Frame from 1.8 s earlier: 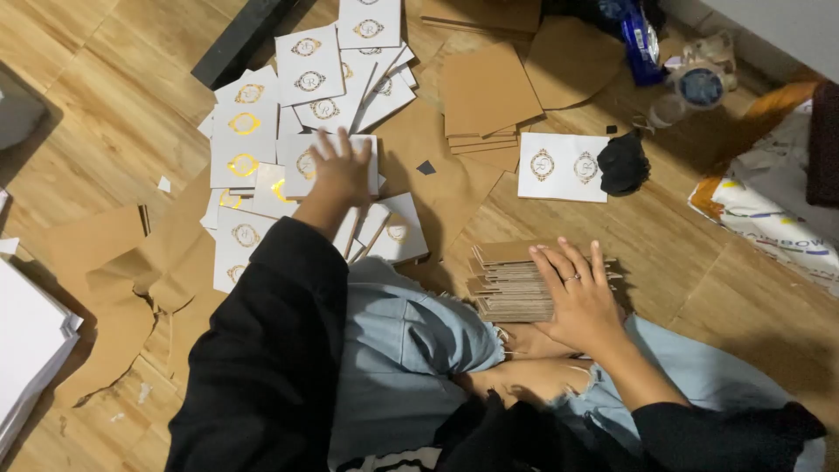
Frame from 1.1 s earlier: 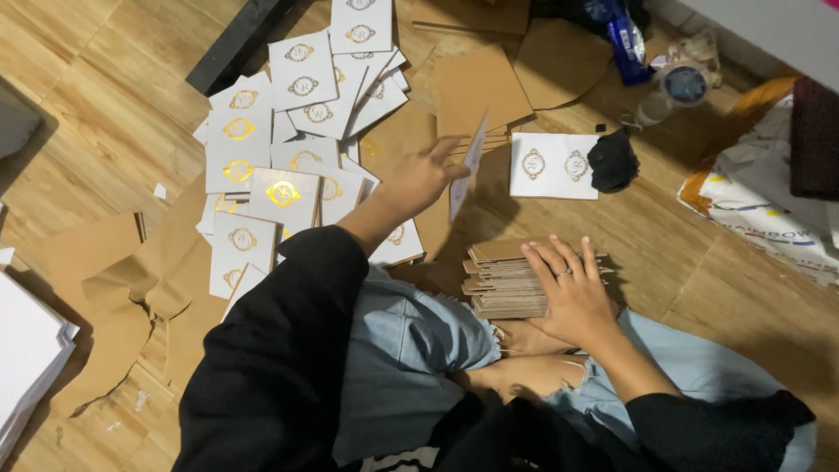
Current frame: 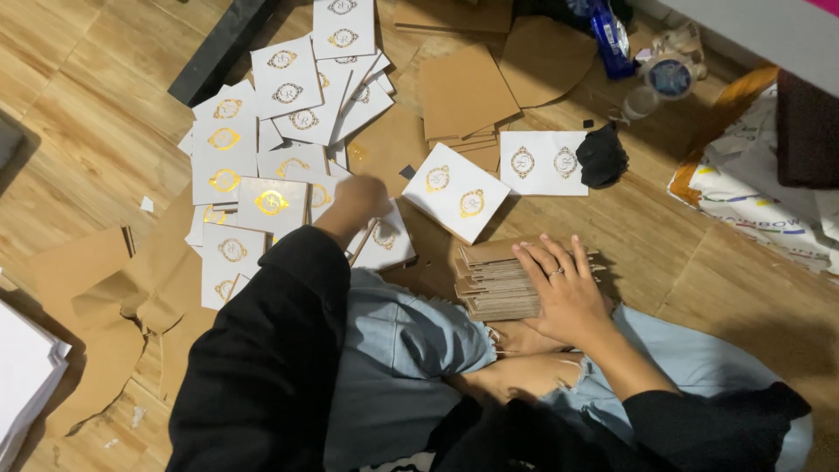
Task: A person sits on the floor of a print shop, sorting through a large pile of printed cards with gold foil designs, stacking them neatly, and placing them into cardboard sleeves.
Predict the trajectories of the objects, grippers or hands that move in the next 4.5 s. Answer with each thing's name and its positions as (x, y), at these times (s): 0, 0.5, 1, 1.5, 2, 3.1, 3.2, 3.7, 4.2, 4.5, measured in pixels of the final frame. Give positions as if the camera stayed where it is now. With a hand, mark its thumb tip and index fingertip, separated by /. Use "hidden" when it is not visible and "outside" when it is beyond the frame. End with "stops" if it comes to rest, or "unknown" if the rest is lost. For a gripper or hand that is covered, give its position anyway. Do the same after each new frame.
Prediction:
thick stack of white and brown cards: (509, 279) (514, 280) (515, 284) (514, 282) (511, 274) (506, 262) (506, 261) (504, 258) (509, 263) (504, 267)
white card with gold emblems: (286, 77) (286, 77) (286, 77) (286, 77) (286, 77) (286, 77) (286, 77) (278, 72) (229, 131) (251, 142)
left hand: (386, 208)/(376, 206) (456, 212)/(471, 161) (524, 258)/(511, 251) (523, 286)/(507, 258) (501, 231)/(494, 204) (354, 119)/(346, 77) (348, 107)/(350, 75) (325, 105)/(332, 66) (296, 162)/(313, 126) (359, 267)/(375, 210)
right hand: (527, 322)/(514, 247) (527, 320)/(514, 249) (520, 319)/(524, 242) (528, 321)/(523, 246) (516, 323)/(523, 238) (509, 315)/(510, 236) (508, 315)/(509, 236) (507, 308)/(508, 233) (503, 308)/(509, 233) (506, 315)/(509, 241)

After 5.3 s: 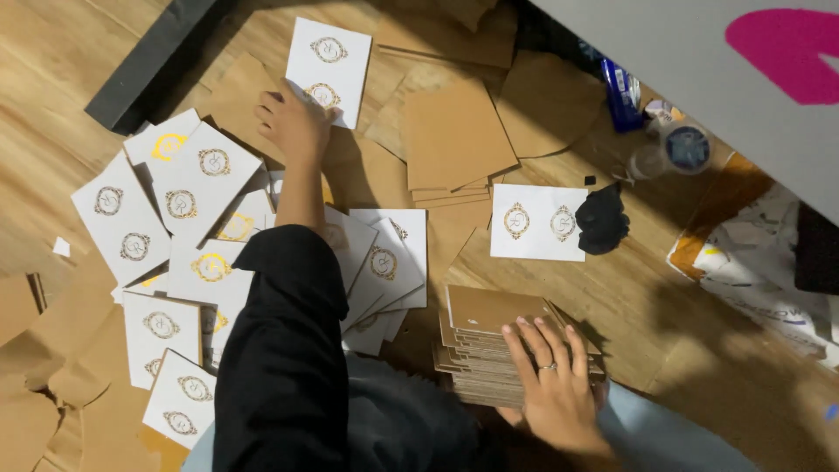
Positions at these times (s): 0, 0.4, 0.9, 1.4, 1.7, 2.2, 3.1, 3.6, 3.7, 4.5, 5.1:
thick stack of white and brown cards: (505, 346) (503, 354) (506, 389) (501, 379) (503, 377) (509, 391) (520, 325) (544, 342) (539, 341) (519, 348) outside
white card with gold emblems: (328, 72) (403, 103) (509, 360) hidden hidden hidden hidden hidden hidden hidden hidden
white card with gold emblems: (334, 256) (334, 256) (334, 256) (323, 263) (305, 242) (531, 319) hidden hidden hidden hidden hidden
left hand: (339, 109)/(285, 87) (368, 142)/(362, 112) (476, 325)/(499, 308) (329, 238)/(296, 211) (335, 242)/(303, 213) (509, 325)/(532, 310) (528, 422)/(531, 423) (512, 379)/(577, 314) (513, 386)/(560, 310) (497, 390)/(538, 316) outside
right hand: (499, 402)/(508, 328) (496, 403)/(512, 332) (500, 421)/(513, 368) (491, 428)/(512, 351) (498, 425)/(514, 348) (501, 431)/(538, 367) (546, 382)/(563, 305) (565, 419)/(593, 318) (557, 414)/(585, 319) (554, 414)/(611, 314) (564, 368)/(586, 315)

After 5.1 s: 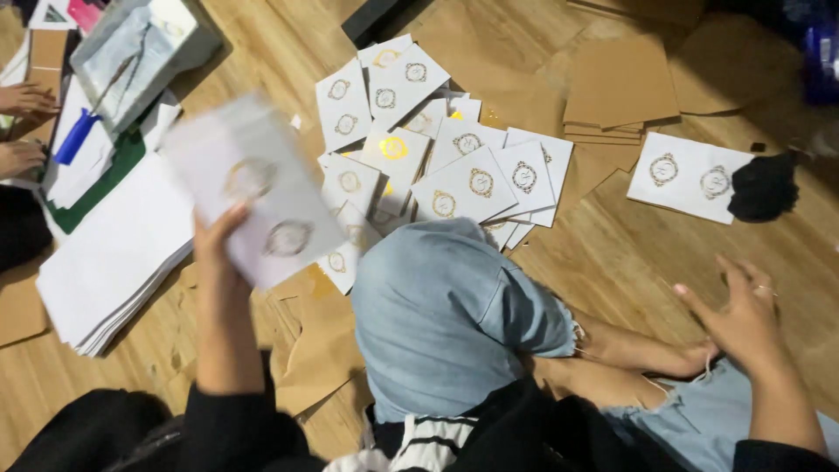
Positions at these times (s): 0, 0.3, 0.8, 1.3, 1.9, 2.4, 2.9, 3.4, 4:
thick stack of white and brown cards: (256, 194) (227, 286) (232, 279) stops
white card with gold emblems: (342, 106) (342, 106) (342, 106) (342, 106) (342, 106) (336, 94) (397, 18) (525, 45) (491, 64)
small bunch of white cards with gold emblems: (527, 177) (527, 177) (527, 177) (530, 180) (498, 212) (582, 211) (594, 203) (593, 201) (611, 213)
left hand: (245, 209)/(225, 177) (206, 284)/(211, 271) (201, 221)/(129, 249) (481, 179)/(444, 131) (421, 102)/(391, 68) (339, 106)/(309, 99) (358, 18)/(358, 22) (483, 50)/(483, 53) (441, 80)/(445, 79)
right hand: (682, 291)/(719, 257) (665, 295)/(690, 262) (609, 274)/(628, 250) (535, 198)/(573, 191) (500, 217)/(526, 212) (601, 210)/(642, 198) (561, 267)/(592, 201) (578, 238)/(597, 166) (690, 204)/(719, 205)

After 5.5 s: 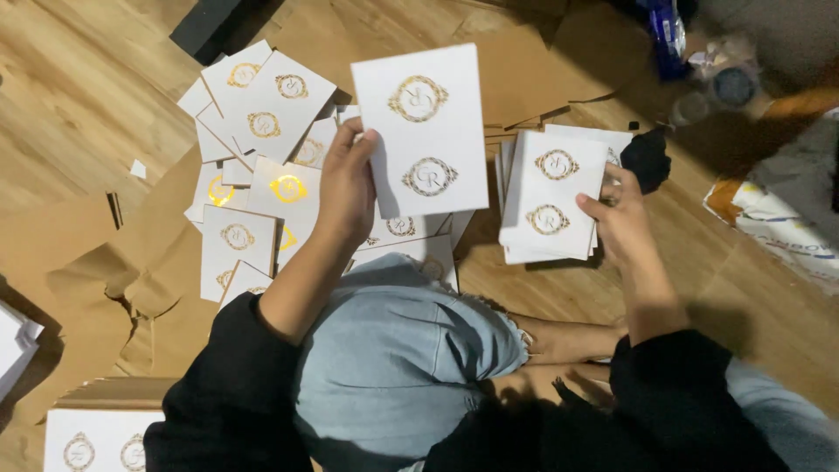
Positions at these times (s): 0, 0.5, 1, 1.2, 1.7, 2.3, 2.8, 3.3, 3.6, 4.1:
white card with gold emblems: (422, 131) (570, 189) (573, 229) (573, 229) (573, 229) (573, 229) hidden hidden hidden hidden
small bunch of white cards with gold emblems: (551, 199) (573, 262) stops
white card with gold emblems: (406, 226) (422, 198) (422, 200) (425, 201) (446, 235) (579, 181) (561, 217) hidden hidden hidden
white card with gold emblems: hidden hidden hidden hidden hidden (418, 173) (426, 186) (539, 185) (561, 216) hidden
white card with gold emblems: hidden hidden hidden hidden hidden (400, 228) (400, 228) (405, 239) (436, 243) (552, 198)
left hand: (372, 135)/(377, 123) (424, 199)/(415, 159) (405, 207)/(405, 199) (408, 202)/(397, 160) (437, 213)/(449, 189) (381, 153)/(386, 140) (373, 147)/(378, 136) (428, 227)/(418, 210) (432, 240)/(437, 232) (401, 237)/(406, 220)
right hand: (575, 197)/(604, 167) (579, 196)/(601, 165) (494, 243)/(506, 209) (471, 250)/(478, 213) (479, 224)/(510, 177) (619, 214)/(631, 203) (473, 237)/(515, 204) (586, 224)/(600, 218) (515, 250)/(571, 212) (577, 231)/(596, 219)

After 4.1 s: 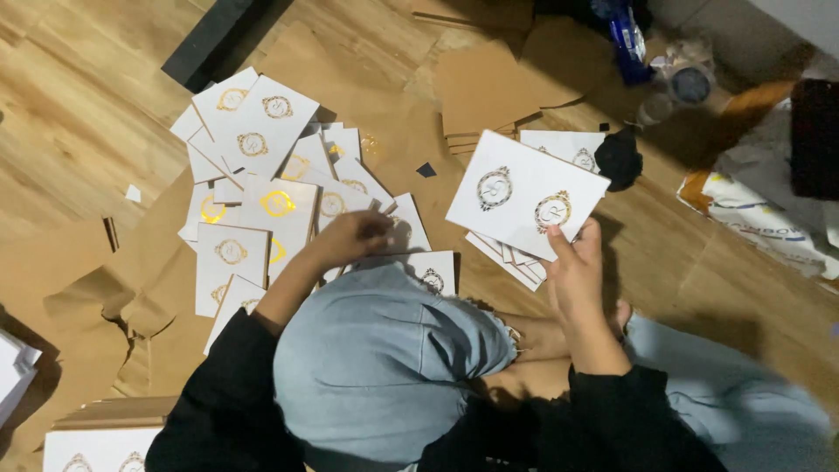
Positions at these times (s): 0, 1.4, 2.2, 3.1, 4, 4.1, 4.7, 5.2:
small bunch of white cards with gold emblems: (514, 249) (514, 249) (514, 249) (514, 249) (547, 242) (554, 239) (542, 233) (536, 243)
white card with gold emblems: (526, 195) (555, 214) hidden hidden hidden hidden hidden hidden
white card with gold emblems: (275, 222) (288, 222) (581, 214) (566, 232) (551, 245) (555, 240) hidden hidden
left hand: (386, 242)/(391, 226) (334, 228)/(333, 179) (515, 158)/(516, 159) (511, 169)/(505, 150) (502, 228)/(482, 200) (521, 218)/(486, 171) (494, 221)/(500, 178) (520, 216)/(495, 173)
right hand: (551, 225)/(568, 212) (520, 272)/(542, 264) (614, 235)/(611, 222) (595, 233)/(619, 219) (545, 248)/(561, 249) (549, 245)/(568, 239) (562, 257)/(597, 221) (534, 255)/(571, 233)

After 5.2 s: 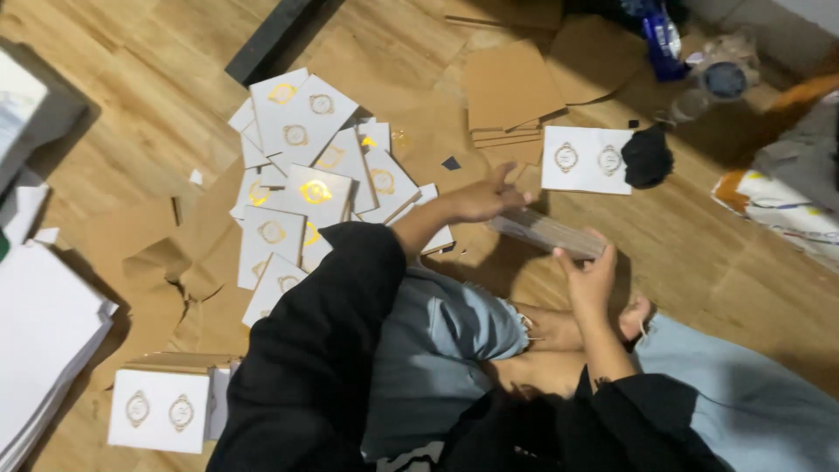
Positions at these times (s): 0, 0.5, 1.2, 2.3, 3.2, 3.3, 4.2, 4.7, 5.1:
white card with gold emblems: (309, 119) (309, 119) (309, 119) (309, 119) (309, 119) (309, 119) (309, 119) (307, 119) (339, 134)
small bunch of white cards with gold emblems: (551, 233) (552, 227) (544, 230) (553, 236) (496, 222) (484, 219) stops
white card with gold emblems: (269, 248) (267, 257) (272, 231) (509, 214) hidden hidden hidden hidden hidden
white card with gold emblems: (275, 294) (275, 294) (275, 294) (293, 306) (505, 204) (523, 208) (491, 223) hidden hidden
white card with gold emblems: hidden hidden hidden (308, 210) (308, 210) (313, 209) (408, 238) (534, 221) (525, 215)
left hand: (534, 205)/(514, 165) (336, 227)/(274, 192) (257, 203)/(238, 209) (304, 287)/(255, 247) (400, 192)/(401, 167) (341, 190)/(309, 156) (394, 227)/(401, 214) (301, 155)/(295, 126) (334, 149)/(347, 130)
right hand: (552, 248)/(591, 228) (552, 236)/(598, 229) (561, 238)/(581, 237) (564, 241)/(578, 236) (538, 243)/(553, 227) (557, 241)/(576, 218) (470, 261)/(512, 207) (547, 256)/(589, 243) (529, 239)/(511, 239)

